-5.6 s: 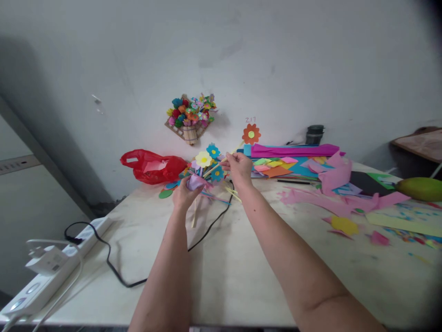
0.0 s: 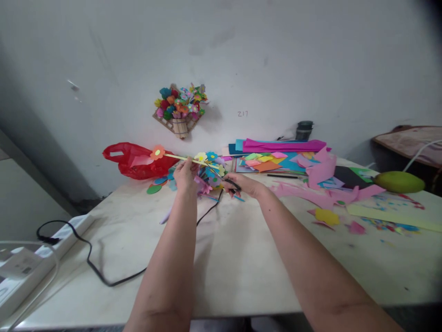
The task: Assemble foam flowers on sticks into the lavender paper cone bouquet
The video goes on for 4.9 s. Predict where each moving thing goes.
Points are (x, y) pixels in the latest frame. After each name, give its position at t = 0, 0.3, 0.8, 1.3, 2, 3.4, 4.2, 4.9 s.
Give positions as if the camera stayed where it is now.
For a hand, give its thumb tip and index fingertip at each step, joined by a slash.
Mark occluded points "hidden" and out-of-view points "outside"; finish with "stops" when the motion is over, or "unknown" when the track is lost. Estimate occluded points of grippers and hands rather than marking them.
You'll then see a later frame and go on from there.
orange foam flower on yellow stick: (160, 153) (166, 152) (166, 153) (171, 146) (228, 147) (233, 154) (235, 147) (229, 143)
black-handled scissors: (231, 184) (229, 183) (228, 182) (240, 173) (245, 189) stops
left hand: (192, 156)/(191, 161) (197, 158)/(196, 162) (197, 159)/(195, 161) (202, 156)/(200, 162) (220, 173)/(216, 179) (213, 174)/(212, 174) (206, 191)/(190, 186) (201, 185)/(188, 179)
right hand: (221, 185)/(225, 186) (216, 182)/(222, 183) (216, 182)/(223, 183) (233, 173)/(238, 175) (227, 161)/(225, 170) (221, 160)/(219, 166) (221, 153)/(219, 165) (214, 152)/(216, 165)

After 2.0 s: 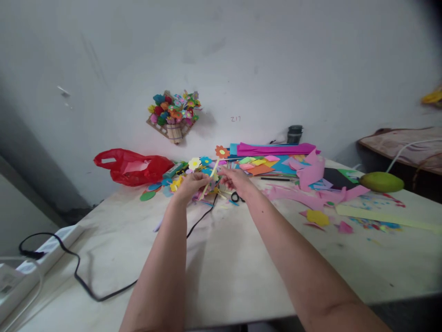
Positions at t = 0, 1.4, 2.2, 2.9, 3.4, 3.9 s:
left hand: (214, 179)/(209, 184) (206, 179)/(206, 179) (200, 197)/(184, 191) (195, 191)/(182, 185) (198, 191)/(187, 185) (199, 190)/(187, 183)
right hand: (220, 166)/(219, 175) (214, 166)/(213, 172) (214, 159)/(213, 170) (207, 158)/(210, 171) (213, 158)/(219, 170) (213, 159)/(215, 167)

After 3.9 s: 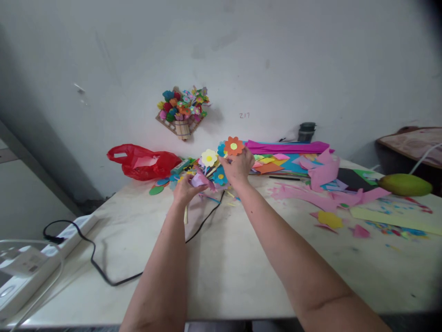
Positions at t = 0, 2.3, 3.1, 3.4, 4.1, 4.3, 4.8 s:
orange foam flower on yellow stick: (233, 147) (225, 144) (225, 148) (221, 147) (227, 151) (227, 154) (224, 158)
right hand: (221, 156)/(223, 164) (208, 172)/(206, 167) (208, 168)/(205, 168) (206, 170)/(203, 170) (208, 169)/(204, 172) (208, 171)/(204, 175) (208, 171)/(204, 176)

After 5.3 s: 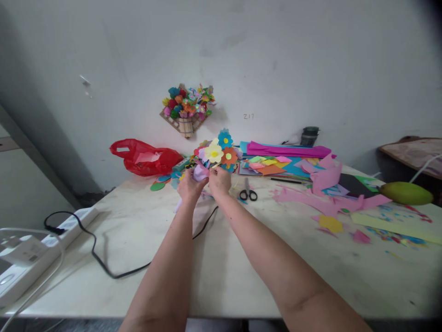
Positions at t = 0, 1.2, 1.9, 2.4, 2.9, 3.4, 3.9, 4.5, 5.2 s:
orange foam flower on yellow stick: (229, 157) (224, 162) (223, 165) (221, 163) (221, 165) hidden hidden (194, 156) (206, 170)
left hand: (206, 178)/(195, 172) (206, 178)/(196, 172) (206, 182)/(198, 172) (203, 181)/(197, 171) (204, 182)/(198, 171) (202, 182)/(197, 171) (203, 182)/(198, 172) (195, 178)/(192, 173) (204, 175)/(196, 164)

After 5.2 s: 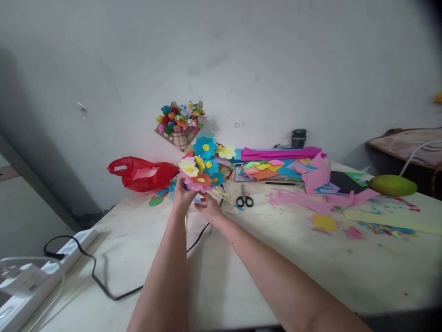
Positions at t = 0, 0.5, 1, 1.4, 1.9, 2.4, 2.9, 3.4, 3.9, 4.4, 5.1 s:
orange foam flower on yellow stick: (201, 181) (161, 168) hidden hidden hidden hidden hidden hidden hidden hidden hidden
lavender paper cone flower bouquet: (200, 175) (189, 171) (181, 171) (180, 170) (181, 171) (180, 177) (178, 176) (185, 171) (178, 172) (186, 169) (187, 167)
left hand: (199, 187)/(191, 176) (191, 183)/(186, 180) (189, 180)/(187, 177) (186, 179)/(190, 178) (198, 181)/(192, 180) (196, 187)/(187, 178) (188, 193)/(193, 185) (188, 190)/(197, 184) (187, 184)/(191, 180) (197, 176)/(194, 175) (197, 174)/(197, 175)
right hand: (195, 204)/(196, 192) (192, 208)/(192, 199) (192, 208)/(195, 205) (190, 212)/(195, 207) (197, 207)/(198, 198) (205, 204)/(204, 196) (199, 206)/(195, 202) (193, 211)/(194, 207) (193, 210)/(198, 205) (197, 207)/(201, 203) (196, 204)/(200, 202)

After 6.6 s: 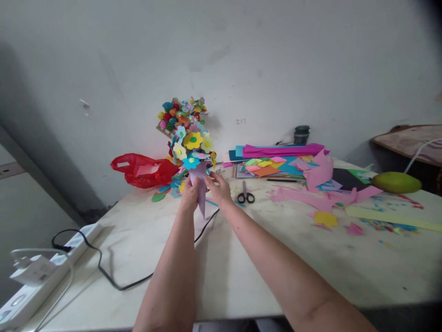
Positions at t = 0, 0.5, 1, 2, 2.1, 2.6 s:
left hand: (198, 176)/(199, 175) (206, 176)/(200, 176) (207, 178)/(193, 172) (206, 183)/(200, 178) (208, 183)/(202, 178) (195, 175)/(203, 182)
right hand: (204, 177)/(207, 174) (227, 175)/(220, 179) (200, 174)/(203, 176) (206, 180)/(206, 176) (209, 177)/(209, 177) (225, 180)/(222, 185)

